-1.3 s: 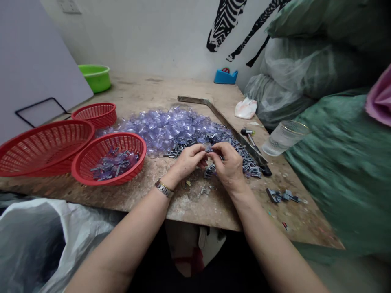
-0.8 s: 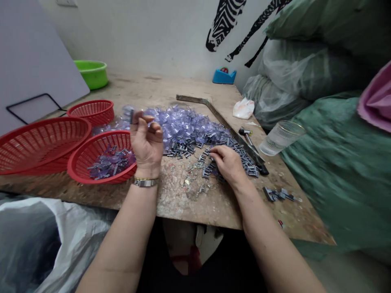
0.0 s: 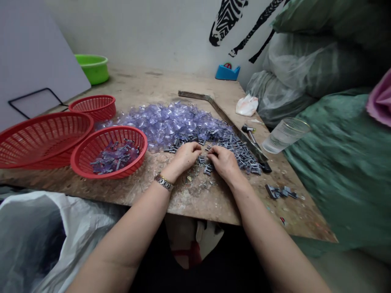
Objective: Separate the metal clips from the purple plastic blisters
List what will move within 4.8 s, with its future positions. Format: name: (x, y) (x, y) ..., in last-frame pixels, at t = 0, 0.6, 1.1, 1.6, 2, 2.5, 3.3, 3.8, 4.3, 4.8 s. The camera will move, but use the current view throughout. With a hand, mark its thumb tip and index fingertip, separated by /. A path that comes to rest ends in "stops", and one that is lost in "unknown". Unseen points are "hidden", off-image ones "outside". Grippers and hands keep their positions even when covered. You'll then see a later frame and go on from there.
left hand: (199, 152)/(202, 154) (201, 156)/(200, 157) (204, 148)/(201, 149) (206, 144)/(202, 149) (208, 144)/(204, 148) (202, 144)/(202, 147) (190, 127)/(187, 123) (196, 140)/(199, 136) (190, 140)/(194, 136) (193, 138)/(192, 133)
right hand: (209, 154)/(207, 156) (210, 155)/(204, 153) (206, 151)/(202, 149) (209, 150)/(204, 152) (211, 147)/(208, 151) (210, 150)/(208, 153) (211, 148)/(209, 152) stops

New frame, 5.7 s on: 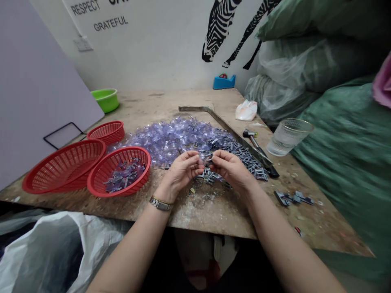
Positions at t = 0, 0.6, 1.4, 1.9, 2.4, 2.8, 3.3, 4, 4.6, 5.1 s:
small metal clip: (209, 159) (206, 157) (205, 162) (203, 163) (203, 163) (204, 163) (206, 163) (201, 162) stops
left hand: (201, 157)/(197, 155) (202, 159)/(198, 163) (200, 160)/(197, 165) (198, 162)/(198, 169) (199, 164)/(200, 170) (200, 166)/(203, 174) (203, 164)/(203, 167) (198, 163)/(198, 170) (200, 163)/(197, 173) (204, 164)/(201, 173)
right hand: (210, 158)/(215, 159) (207, 158)/(211, 161) (206, 159)/(210, 162) (207, 161)/(209, 163) (206, 161)/(208, 164) (208, 163)/(211, 167) (208, 161)/(210, 165) (202, 164)/(199, 160) (204, 164)/(202, 164) (204, 162)/(206, 166)

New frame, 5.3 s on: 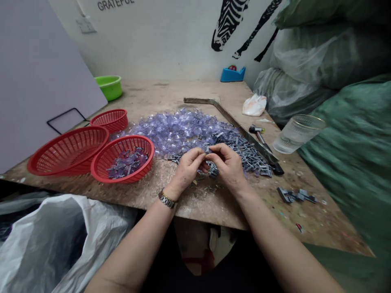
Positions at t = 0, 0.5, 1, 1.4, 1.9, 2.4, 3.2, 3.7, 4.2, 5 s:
purple plastic blister: (207, 151) (207, 149) (112, 170) hidden hidden hidden hidden hidden hidden hidden
purple plastic blister: hidden hidden hidden hidden (208, 143) (211, 151) (185, 135) (187, 137) (190, 140) (202, 143)
left hand: (207, 155)/(205, 162) (208, 156)/(206, 160) (143, 124)/(152, 131) (205, 150)/(200, 148) (206, 148)/(208, 142) (217, 156)/(213, 151) (188, 133)/(187, 138) (191, 134)/(188, 141) (192, 137)/(191, 142) (203, 143)/(199, 146)
right hand: (208, 154)/(209, 153) (210, 154)/(211, 149) (214, 151)/(212, 151) (214, 151)/(212, 154) (215, 149)/(214, 149) (216, 150)/(215, 153) (213, 153)/(210, 153) (207, 157)/(204, 156) (215, 151)/(215, 153) (213, 150)/(212, 148)

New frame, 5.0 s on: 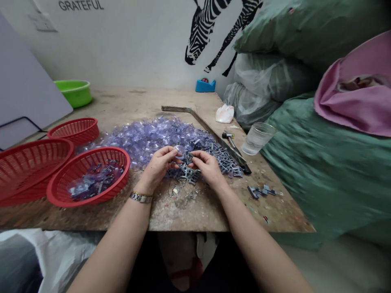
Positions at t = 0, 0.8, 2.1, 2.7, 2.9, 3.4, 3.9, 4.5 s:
purple plastic blister: (179, 151) (180, 154) (184, 159) stops
right hand: (191, 158)/(189, 155) (195, 153)/(200, 153) (191, 157)/(194, 158) (191, 162)/(186, 160) (193, 161)/(189, 160) (191, 157)/(196, 159) (190, 157)/(193, 161) (191, 158)/(194, 162)

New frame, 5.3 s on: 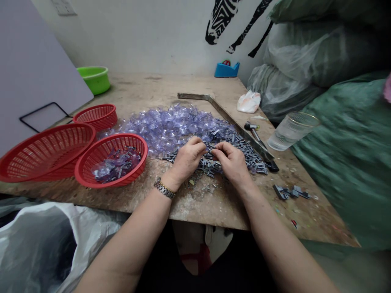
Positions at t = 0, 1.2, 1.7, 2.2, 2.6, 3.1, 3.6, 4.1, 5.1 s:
purple plastic blister: (206, 147) (210, 146) (210, 147) (211, 149) (210, 149) (210, 147) (211, 148) (213, 146) (169, 127)
small metal clip: (211, 149) (212, 146) (212, 147) (212, 150) (211, 150) (211, 148) (212, 148) (214, 146) (170, 127)
left hand: (206, 150)/(205, 156) (210, 149)/(207, 156) (208, 150)/(205, 159) (209, 153)/(205, 161) (210, 152)/(204, 160) (209, 150)/(205, 158) (210, 151)/(206, 159) (211, 148)/(208, 155) (171, 122)/(178, 127)
right hand: (213, 150)/(215, 155) (214, 150)/(211, 151) (212, 152)/(206, 148) (213, 152)/(211, 152) (212, 152)/(211, 152) (210, 151)/(210, 148) (212, 151)/(210, 150) (212, 149)/(214, 147) (218, 146)/(216, 138)

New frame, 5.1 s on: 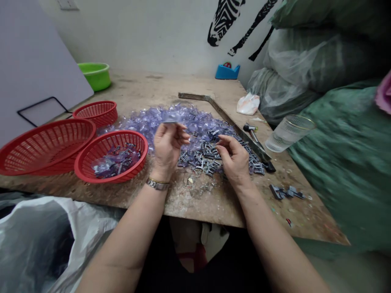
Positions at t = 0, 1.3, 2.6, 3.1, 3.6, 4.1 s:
small metal clip: hidden (202, 157) (209, 148) stops
left hand: (173, 119)/(179, 125) (191, 142)/(194, 142) (204, 153)/(206, 152) (203, 145)/(196, 144) (209, 144)/(203, 148) (208, 148)/(203, 150)
right hand: (218, 145)/(216, 138) (203, 158)/(201, 159) (212, 147)/(213, 152) (208, 148)/(212, 151) (212, 146)/(215, 147) (213, 146)/(217, 147)

